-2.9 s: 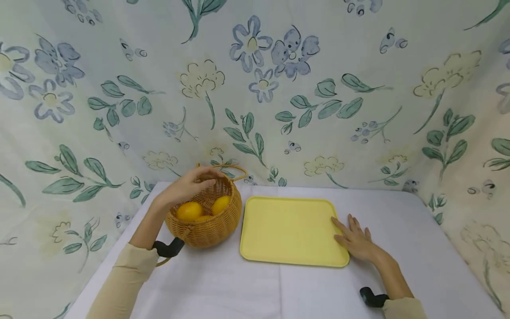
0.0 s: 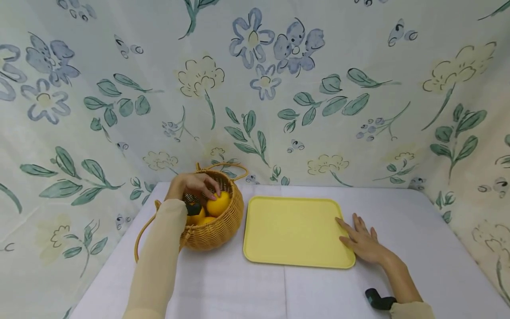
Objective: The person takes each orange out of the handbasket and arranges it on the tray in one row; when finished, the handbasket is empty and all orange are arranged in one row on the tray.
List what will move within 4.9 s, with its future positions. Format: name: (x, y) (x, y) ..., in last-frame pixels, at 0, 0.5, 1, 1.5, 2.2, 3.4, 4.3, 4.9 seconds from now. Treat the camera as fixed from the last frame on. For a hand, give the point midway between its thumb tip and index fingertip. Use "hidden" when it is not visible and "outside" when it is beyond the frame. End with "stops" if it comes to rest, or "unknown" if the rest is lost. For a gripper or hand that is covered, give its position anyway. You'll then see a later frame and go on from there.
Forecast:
orange: (218, 204) (218, 203) (219, 203) (217, 204) (218, 205) (220, 204) (215, 194) (229, 181)
left hand: (221, 198) (224, 196) (225, 196) (225, 196) (225, 196) (225, 198) (222, 190) (234, 174)

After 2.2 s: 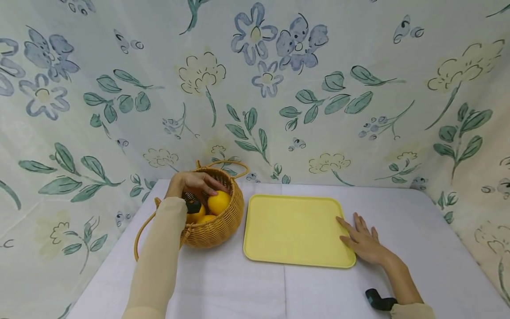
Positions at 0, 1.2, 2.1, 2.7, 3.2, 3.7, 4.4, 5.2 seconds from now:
orange: (218, 203) (220, 202) (216, 192) (230, 180) (257, 163) (265, 162) (279, 188) (272, 206)
left hand: (226, 194) (226, 197) (223, 188) (235, 173) (253, 155) (259, 154) (279, 184) (278, 204)

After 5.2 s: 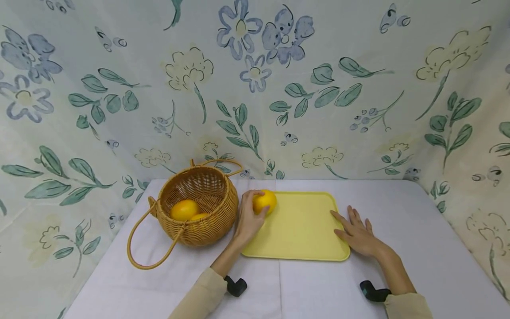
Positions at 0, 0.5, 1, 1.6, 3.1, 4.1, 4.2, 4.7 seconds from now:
orange: (265, 202) (264, 201) (258, 194) (258, 193) (259, 194) stops
left hand: (270, 201) (271, 200) (267, 193) (264, 189) (263, 189) (266, 189) stops

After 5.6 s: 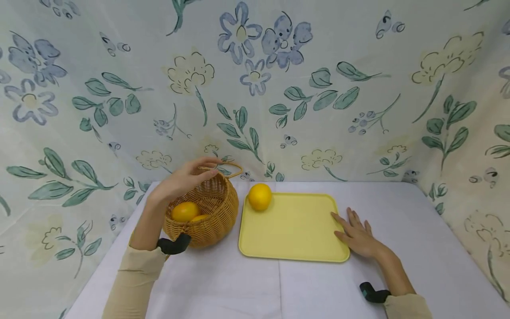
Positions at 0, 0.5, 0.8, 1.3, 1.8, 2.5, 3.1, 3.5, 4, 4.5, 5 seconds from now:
orange: (185, 212) (185, 212) (185, 212) (185, 212) (185, 212) (192, 209) (204, 204) (206, 203) (208, 202) stops
left hand: (224, 168) (210, 172) (205, 182) (201, 202) (199, 210) (204, 209) (212, 198) (213, 197) (214, 196) stops

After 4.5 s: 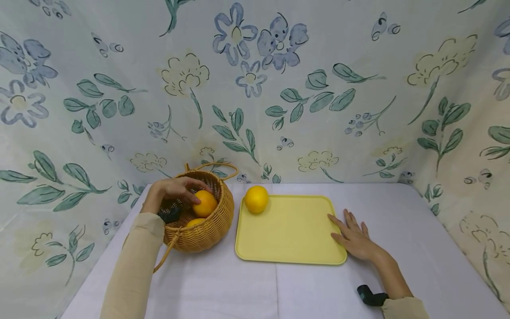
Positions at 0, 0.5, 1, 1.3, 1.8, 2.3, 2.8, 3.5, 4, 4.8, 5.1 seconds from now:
orange: (204, 204) (205, 202) (203, 195) (196, 187) (233, 178) (280, 197) (282, 204) (281, 199) stops
left hand: (209, 197) (210, 195) (207, 188) (200, 179) (238, 170) (290, 192) (293, 198) (289, 188) (290, 195) stops

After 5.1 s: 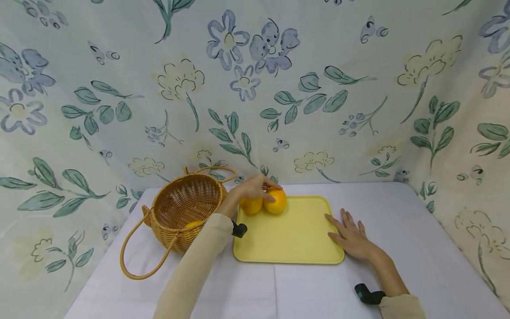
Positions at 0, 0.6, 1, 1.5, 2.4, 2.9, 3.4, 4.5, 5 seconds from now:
left hand: (283, 196) (283, 195) (280, 181) (241, 164) (210, 192) (212, 201) (205, 217) (203, 224) (204, 225)

